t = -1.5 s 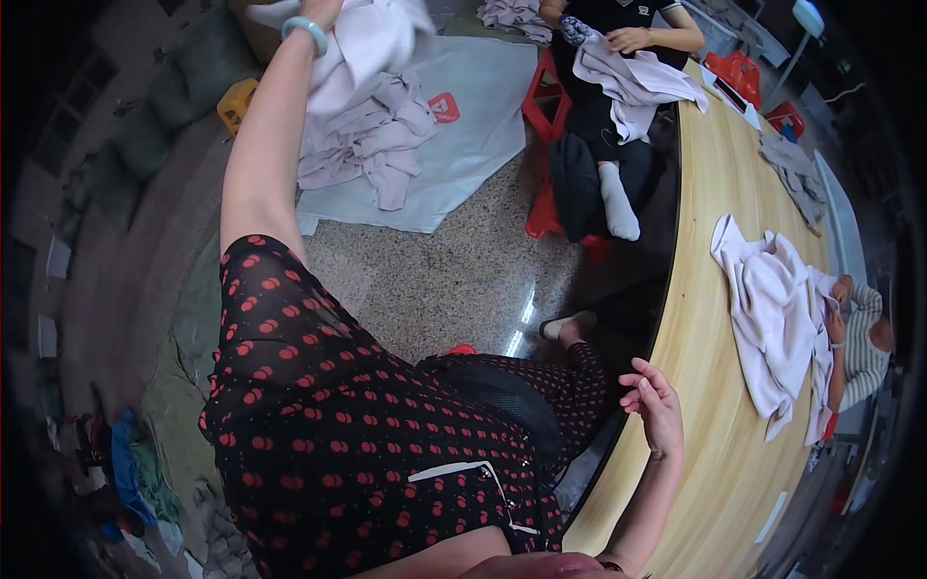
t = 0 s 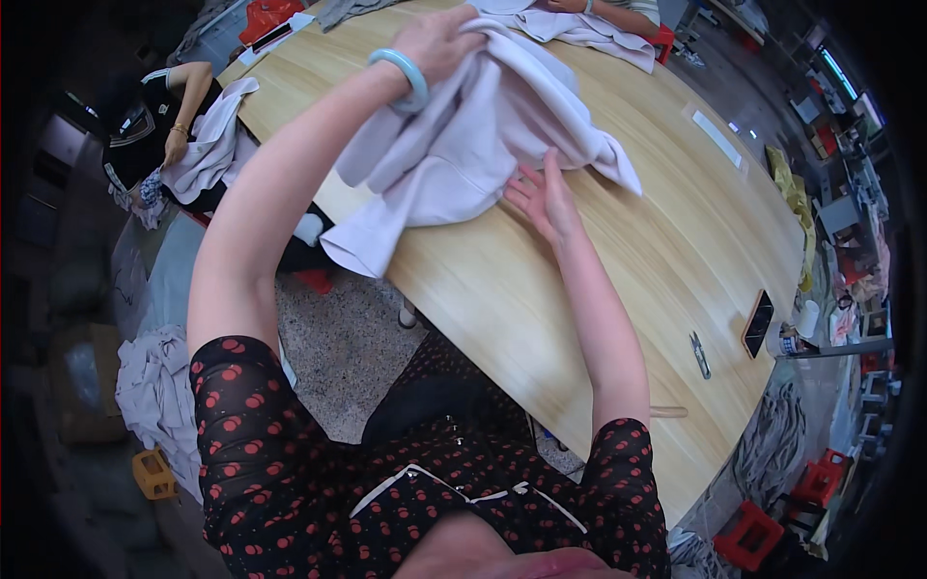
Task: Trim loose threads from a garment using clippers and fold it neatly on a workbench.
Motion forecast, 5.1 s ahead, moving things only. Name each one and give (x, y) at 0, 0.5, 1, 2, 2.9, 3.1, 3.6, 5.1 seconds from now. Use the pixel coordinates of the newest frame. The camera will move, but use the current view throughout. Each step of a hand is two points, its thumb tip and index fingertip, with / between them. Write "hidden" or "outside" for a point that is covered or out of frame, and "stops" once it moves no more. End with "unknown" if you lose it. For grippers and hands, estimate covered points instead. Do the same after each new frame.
pale lilac buttoned jacket: (471, 130) (526, 90) (603, 167) (488, 264) (534, 270) (511, 286) (520, 278) (523, 218)
left hand: (483, 36)/(479, 25) outside (518, 157)/(500, 141) (439, 299)/(439, 287) (419, 337)/(431, 329) (436, 359)/(447, 348) (436, 283)/(411, 216) (358, 29)/(350, 12)
right hand: (548, 150)/(531, 155) (623, 33)/(619, 23) (662, 105)/(646, 96) (534, 277)/(550, 247) (640, 325)/(639, 317) (581, 335)/(583, 303) (590, 368)/(560, 350) (765, 222)/(774, 193)

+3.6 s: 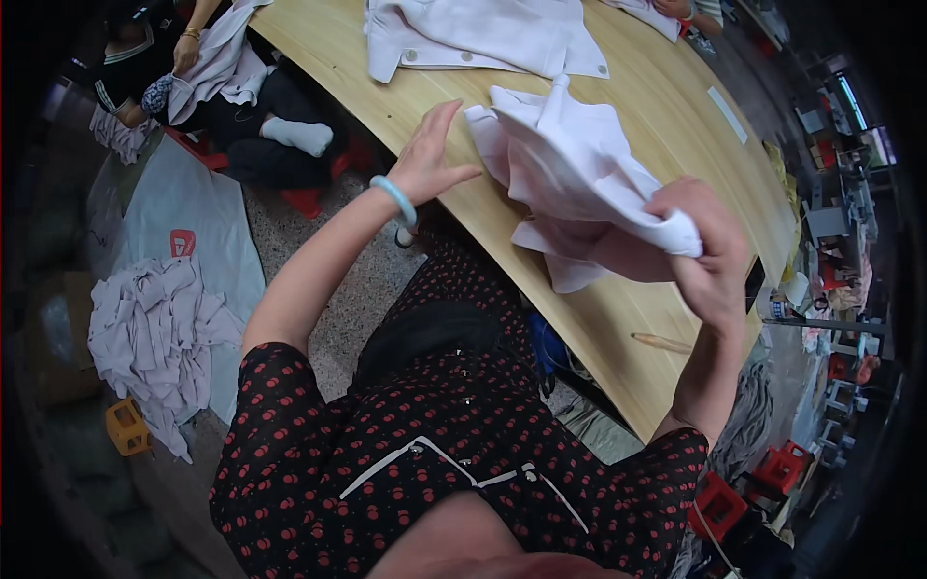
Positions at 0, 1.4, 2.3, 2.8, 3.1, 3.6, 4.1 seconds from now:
pale lilac buttoned jacket: (572, 174) (610, 142) (557, 189) (563, 194) (577, 197) (627, 183) (609, 208)
dark metal thread clippers: (706, 297) (706, 297) (706, 297) (706, 297) (705, 293) (693, 291) (736, 323)
pointed wooden stick: (660, 343) (660, 343) (729, 297) (725, 275) (724, 298) stops
left hand: (481, 173)/(466, 104) outside (612, 131)/(607, 118) (646, 179)/(650, 158) (653, 183)/(650, 176) (683, 234)/(670, 246) (684, 267)/(671, 272)
right hand: (667, 237)/(651, 210) (787, 158)/(794, 138) (713, 312)/(722, 305) (707, 302)/(719, 295) (691, 305)/(703, 299) (678, 298)/(677, 293) (703, 319)/(721, 292)

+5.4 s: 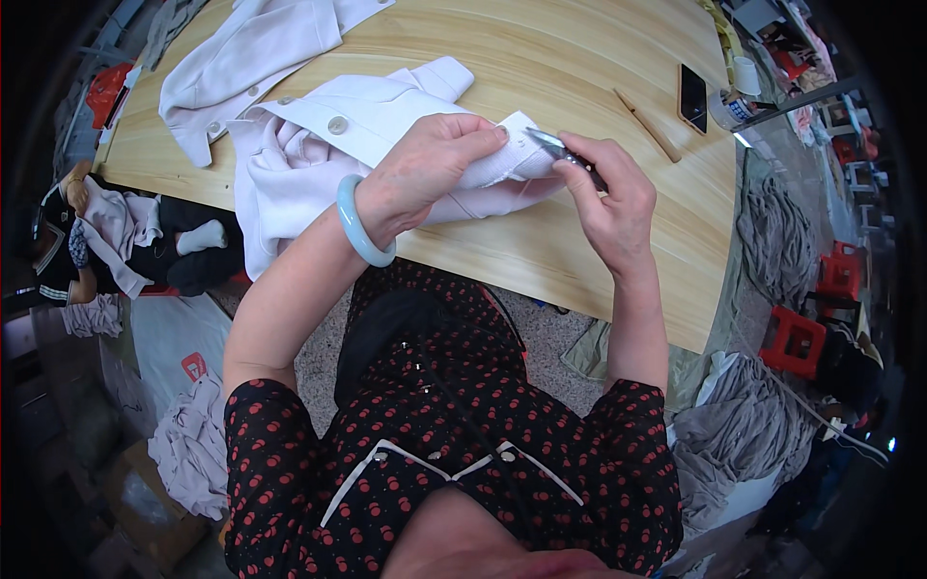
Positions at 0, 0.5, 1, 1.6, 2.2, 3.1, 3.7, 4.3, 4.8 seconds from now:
pale lilac buttoned jacket: (362, 152) (403, 165) (399, 168) (384, 187) (387, 188) (346, 116) (381, 179) (381, 195) (372, 195)
dark metal thread clippers: (562, 152) (603, 142) (589, 89) (476, 128) (498, 126) outside (550, 57) (437, 139) (459, 128)
left hand: (504, 131)/(516, 148) (437, 149)/(438, 129) (425, 118)/(423, 126) (436, 113)/(452, 123) (437, 114)/(452, 129) outside (392, 135)/(413, 137) (398, 137)/(418, 138) (399, 131)/(422, 133)
right hand: (562, 166)/(564, 135) (570, 145)/(582, 100) (574, 96)/(598, 71) (483, 147)/(493, 120) (499, 139)/(507, 118) outside (540, 69)/(556, 51) (444, 158)/(451, 130) (457, 147)/(464, 123)

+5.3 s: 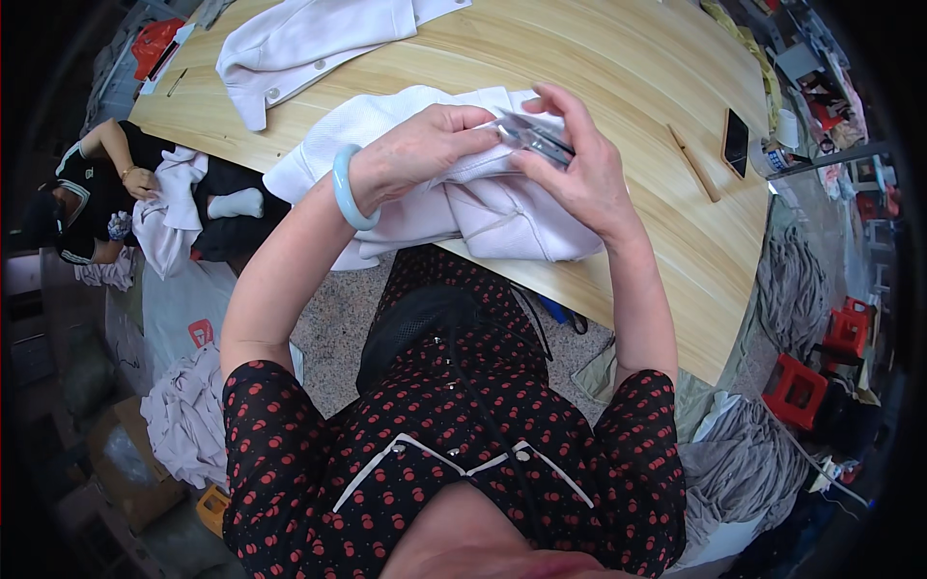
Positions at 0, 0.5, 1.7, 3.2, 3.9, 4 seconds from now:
pale lilac buttoned jacket: (442, 188) (451, 169) (444, 184) (388, 184) (389, 194) (390, 194)
dark metal thread clippers: (536, 139) (585, 67) (484, 135) (457, 47) (366, 126) (364, 126)
left hand: (498, 135)/(511, 140) (409, 118)/(406, 111) (435, 128)/(455, 131) (302, 153)/(310, 126) (320, 133)/(341, 132) (320, 134)/(340, 133)
right hand: (525, 151)/(531, 110) (555, 80)/(562, 51) (482, 146)/(488, 124) (441, 74)/(435, 41) (366, 146)/(367, 112) (365, 146)/(367, 113)

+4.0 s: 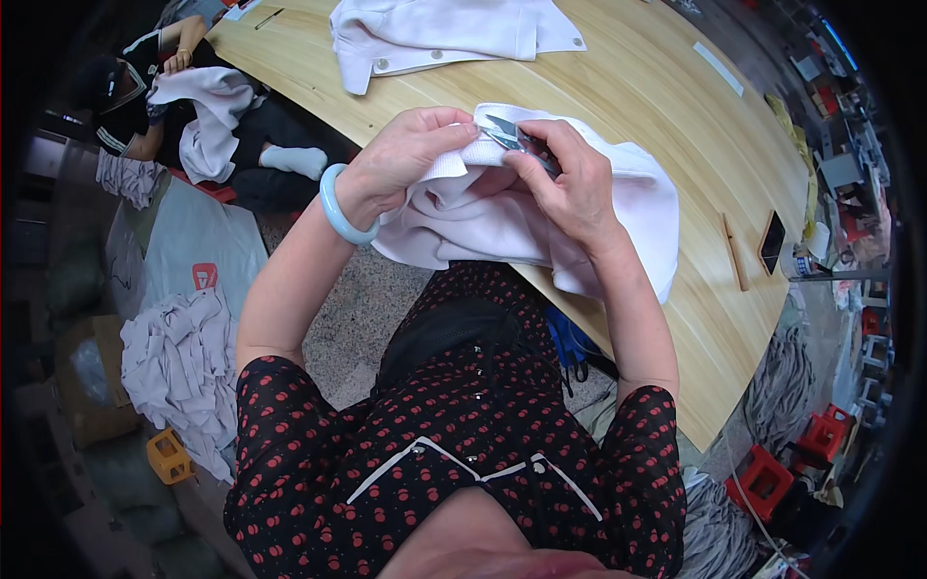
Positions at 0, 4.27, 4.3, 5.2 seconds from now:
pale lilac buttoned jacket: (521, 210) (512, 166) (512, 166) (521, 144)
dark metal thread clippers: (519, 139) (716, 270) stops
left hand: (477, 128)/(489, 135) (572, 382)/(574, 365) (571, 382)/(573, 366) (525, 187)/(538, 181)
right hand: (513, 158)/(525, 128) (745, 551)/(725, 562) (736, 564)/(712, 572) (647, 234)/(651, 221)

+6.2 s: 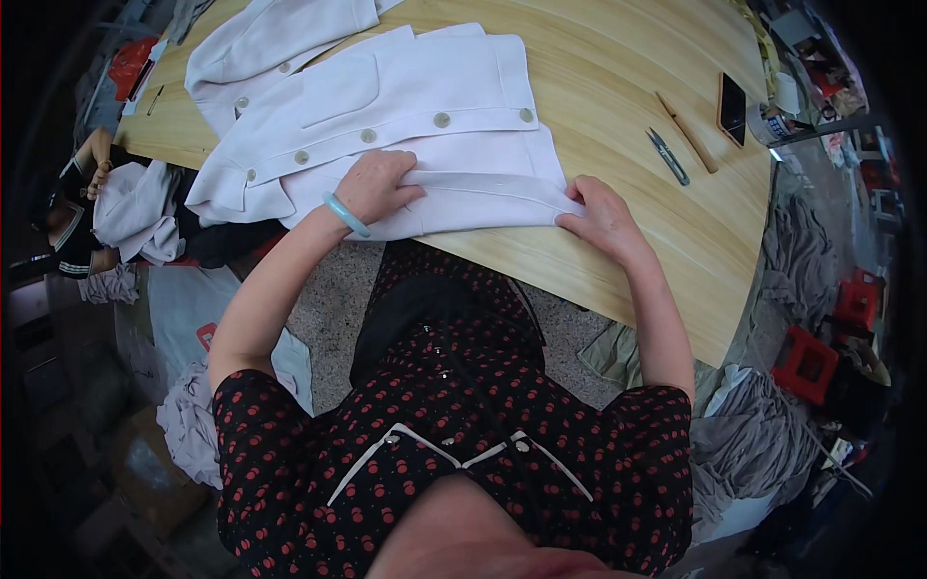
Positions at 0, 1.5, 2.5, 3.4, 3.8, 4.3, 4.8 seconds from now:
left hand: (417, 195)/(407, 169) (529, 107)/(512, 103) (533, 115)/(528, 123) (534, 146)/(527, 143) (525, 149)/(522, 145) stops
right hand: (566, 218)/(571, 192) (567, 137)/(561, 124) (551, 130)/(551, 121) (549, 144)/(543, 132) (547, 151)/(539, 139) stops

